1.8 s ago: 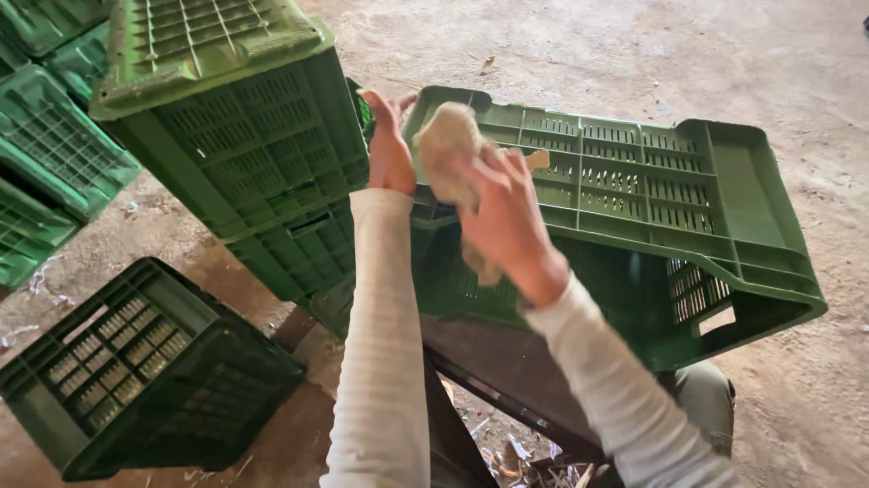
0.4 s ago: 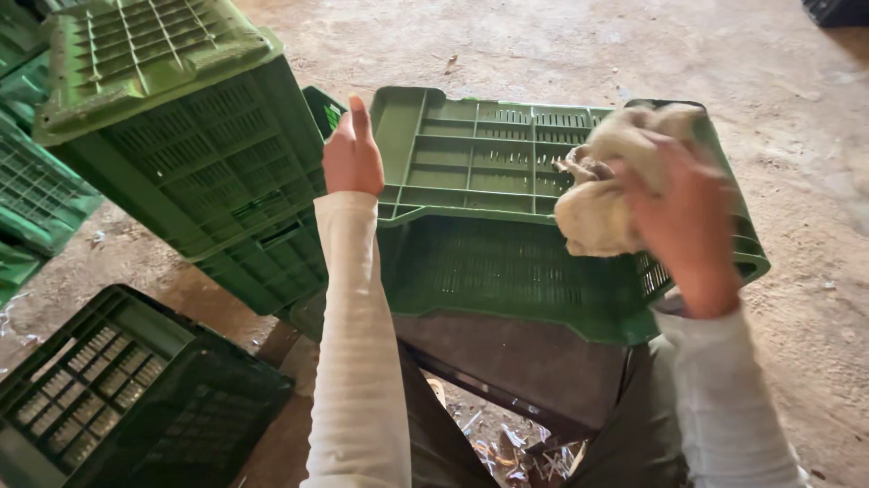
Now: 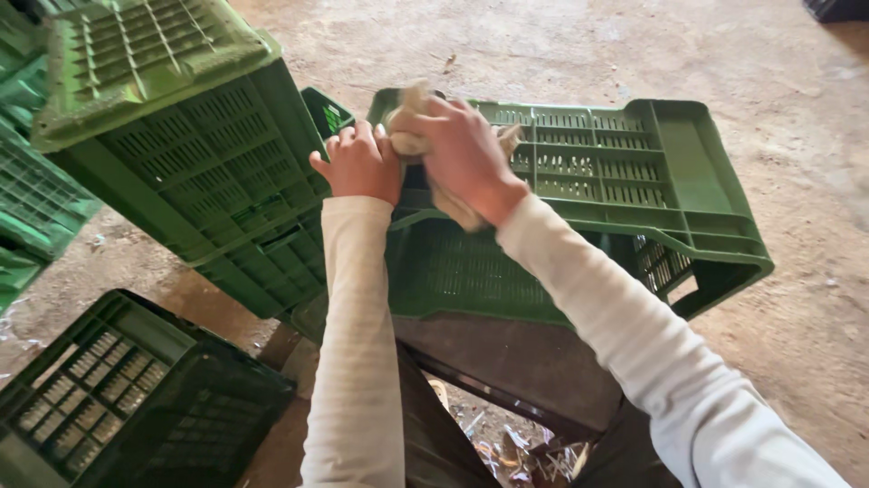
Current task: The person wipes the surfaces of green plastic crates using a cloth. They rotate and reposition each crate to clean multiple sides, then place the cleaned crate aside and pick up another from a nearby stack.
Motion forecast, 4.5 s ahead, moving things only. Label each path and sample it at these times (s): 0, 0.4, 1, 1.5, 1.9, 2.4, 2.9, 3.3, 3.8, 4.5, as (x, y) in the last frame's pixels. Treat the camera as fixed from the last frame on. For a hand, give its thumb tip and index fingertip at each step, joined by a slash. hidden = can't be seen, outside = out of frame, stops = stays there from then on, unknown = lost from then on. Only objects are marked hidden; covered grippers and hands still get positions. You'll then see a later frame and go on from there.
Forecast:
beige cleaning cloth: (428, 142) (491, 141) (658, 157) (438, 122) (565, 123) (737, 224) (521, 184) (376, 155) (505, 197) (766, 247)
left hand: (381, 134)/(370, 134) (380, 145)/(374, 141) (384, 149)/(376, 148) (388, 151)/(378, 150) (390, 154)/(385, 151) (394, 150)/(385, 152) (393, 126)/(385, 133) (295, 122)/(364, 121) (332, 119)/(366, 141) (344, 116)/(377, 141)
right hand: (437, 151)/(402, 131) (473, 131)/(466, 136) (652, 162)/(635, 129) (446, 118)/(419, 105) (548, 102)/(544, 113) (752, 263)/(748, 233) (510, 213)/(504, 182) (377, 180)/(362, 148) (515, 240)/(508, 205) (787, 264)/(792, 248)

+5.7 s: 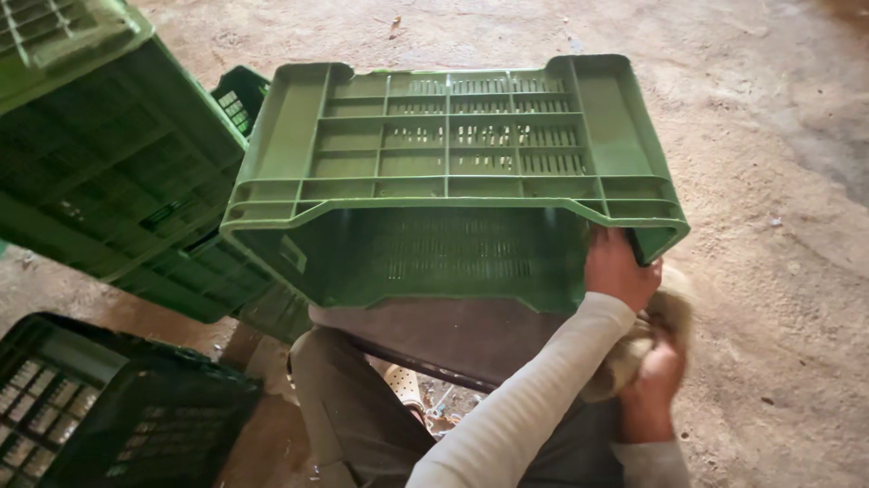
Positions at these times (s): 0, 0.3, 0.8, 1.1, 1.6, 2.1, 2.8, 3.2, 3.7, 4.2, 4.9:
green plastic crate: (452, 183) (425, 192) (493, 136) (517, 157) (536, 159) (542, 157) (517, 155) (519, 149) (518, 159) (511, 157) (477, 168)
beige cleaning cloth: (645, 332) (614, 336) (483, 329) (650, 251) (599, 204) (609, 243) (544, 269) (502, 226) (497, 258) (476, 201) (555, 213)
left hand: (658, 257)/(620, 217) (624, 280)/(599, 235) (479, 213)/(474, 176) (466, 193)/(467, 152) (471, 196)/(468, 160) (478, 188)/(473, 147) (430, 181)/(418, 129) (432, 176)/(416, 125) (426, 167)/(408, 117) (407, 170)/(375, 106) (377, 178)/(349, 128)
right hand: (656, 320)/(657, 301) (591, 327)/(611, 306) (507, 349)/(509, 317) (651, 258)/(694, 230) (583, 228)/(572, 175) (583, 270)/(568, 240) (524, 292)/(521, 266) (474, 240)/(479, 195) (487, 263)/(494, 237) (466, 221)/(461, 193) (523, 241)/(571, 170)

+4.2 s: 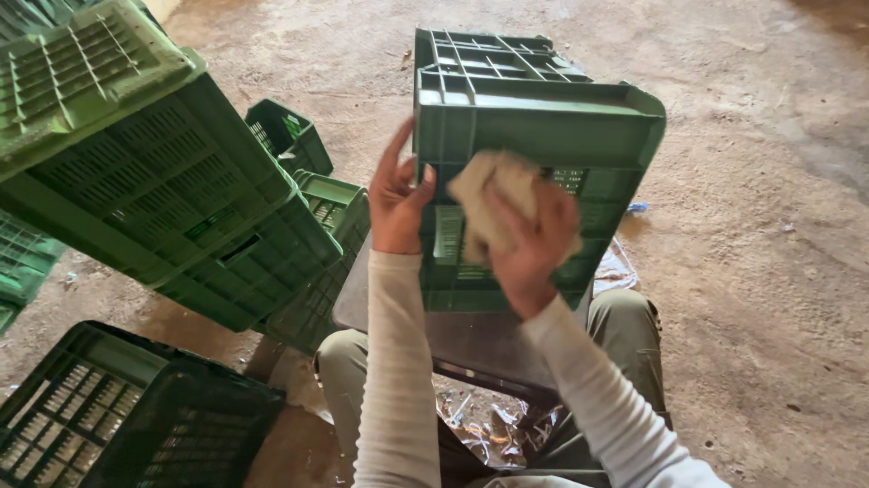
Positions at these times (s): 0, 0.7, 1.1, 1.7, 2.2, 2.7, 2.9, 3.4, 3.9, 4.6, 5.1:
green plastic crate: (530, 163) (498, 174) (492, 167) (492, 165) (491, 161) (504, 160) (501, 164) (498, 157) (496, 150) (511, 163) (521, 161)
beige cleaning cloth: (500, 201) (572, 207) (519, 268) (524, 261) (596, 183) (540, 286) (573, 236) (460, 250) (475, 250) (531, 293) (470, 301)
left hand: (437, 175)/(409, 120) (410, 184)/(386, 141) (404, 199)/(373, 152) (406, 197)/(376, 154) (413, 194)/(385, 151) (423, 198)/(403, 159) (426, 200)/(413, 164) (427, 195)/(408, 161) (436, 193)/(417, 155) (433, 178)/(412, 145) (452, 182)/(428, 148)
right hand: (491, 219)/(488, 193) (543, 233)/(585, 169) (519, 270)/(524, 250) (523, 256)/(534, 237) (583, 164)/(617, 143) (554, 286)/(559, 272) (581, 220)/(591, 207) (461, 261)/(464, 242) (484, 241)/(482, 226) (545, 286)/(555, 281) (470, 312)/(480, 299)

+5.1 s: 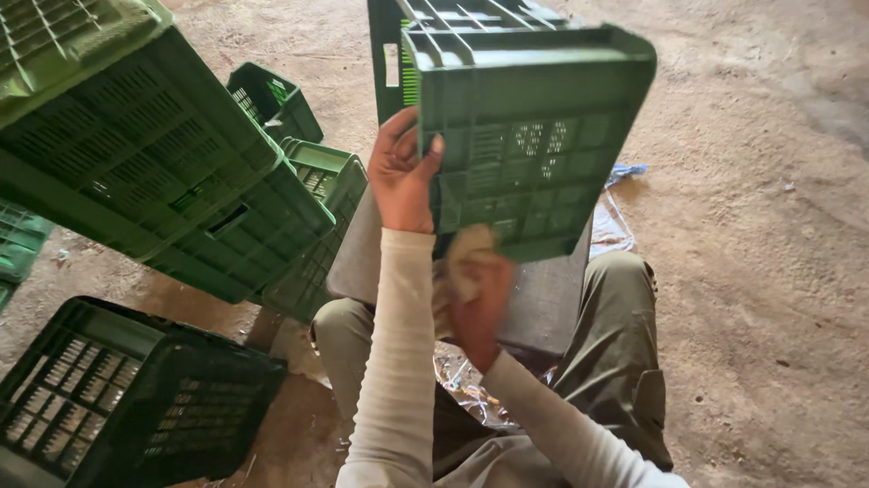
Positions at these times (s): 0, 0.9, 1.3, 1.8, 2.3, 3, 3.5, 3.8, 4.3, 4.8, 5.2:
green plastic crate: (513, 122) (502, 126) (489, 139) (497, 147) (490, 160) (462, 168) (457, 141) (473, 151) (475, 160) (497, 161) (526, 146)
beige cleaning cloth: (463, 271) (512, 202) (516, 294) (610, 280) (531, 302) (658, 281) (593, 150) (581, 169) (540, 313) (570, 311) (654, 253)
left hand: (441, 145)/(415, 109) (460, 209)/(440, 180) (452, 254)/(435, 233) (390, 244)/(416, 232) (408, 119)/(414, 104) (319, 283)/(346, 286) (307, 207)/(322, 182) (371, 257)/(372, 240) (347, 213)/(363, 198) (395, 239)/(392, 210) (444, 201)/(415, 169)
right hand: (463, 282)/(473, 268) (495, 234)/(512, 227) (526, 309)/(527, 301) (630, 258)/(632, 250) (545, 290)/(573, 252) (711, 264)/(725, 249) (630, 122)/(665, 77) (603, 148)/(601, 121) (556, 304)/(563, 283) (607, 274)/(594, 264) (678, 247)/(728, 230)

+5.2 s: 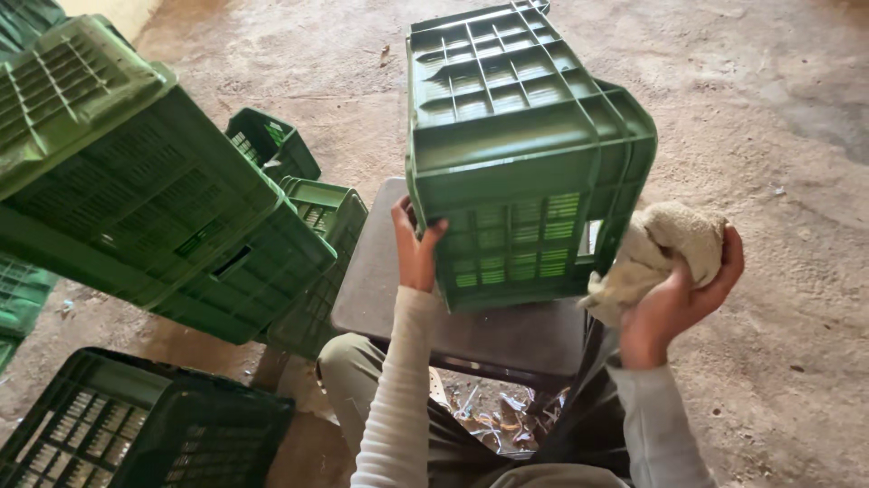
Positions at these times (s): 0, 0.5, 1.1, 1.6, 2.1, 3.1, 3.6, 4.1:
green plastic crate: (523, 163) (544, 143) (548, 145) (550, 153) (548, 141) (540, 141) (550, 142) (542, 139)
beige cleaning cloth: (656, 255) (586, 163) (558, 160) (522, 209) (610, 166) (539, 166) (515, 245) (493, 180)
left hand: (448, 221)/(417, 192) (463, 174)/(437, 157) (476, 174)/(445, 158) (480, 143)/(445, 154) (491, 146)/(450, 157) (470, 139)/(439, 150) (476, 139)/(440, 147) (463, 146)/(433, 151)
right hand: (678, 247)/(724, 227) (556, 146)/(627, 110) (547, 154)/(545, 132) (503, 221)/(502, 193) (598, 160)/(615, 141) (505, 181)/(516, 145) (502, 264)/(497, 252) (479, 210)/(494, 162)

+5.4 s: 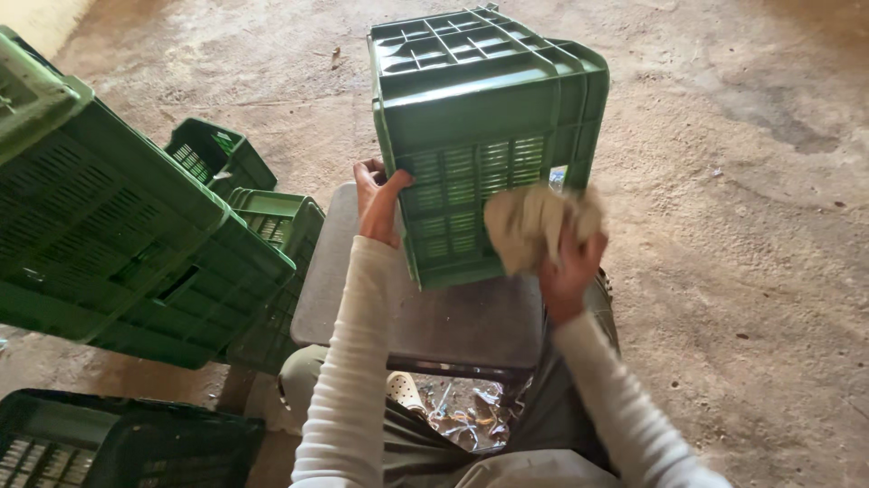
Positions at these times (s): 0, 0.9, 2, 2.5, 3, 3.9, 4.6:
green plastic crate: (486, 142) (492, 145) (505, 141) (506, 146) (493, 143) (498, 156) (495, 152)
beige cleaning cloth: (536, 225) (545, 181) (452, 248) (457, 285) (562, 240) (580, 199) (488, 299)
left hand: (409, 176)/(385, 163) (413, 182)/(390, 173) (419, 190)/(396, 169) (420, 191)/(391, 166) (430, 183)/(395, 163) (425, 223)/(395, 199) (428, 240)/(393, 213)
right hand: (552, 237)/(568, 205) (561, 194)/(568, 176) (442, 298)/(427, 279) (468, 333)/(450, 316) (549, 271)/(559, 262) (580, 196)/(596, 195) (488, 322)/(489, 311)

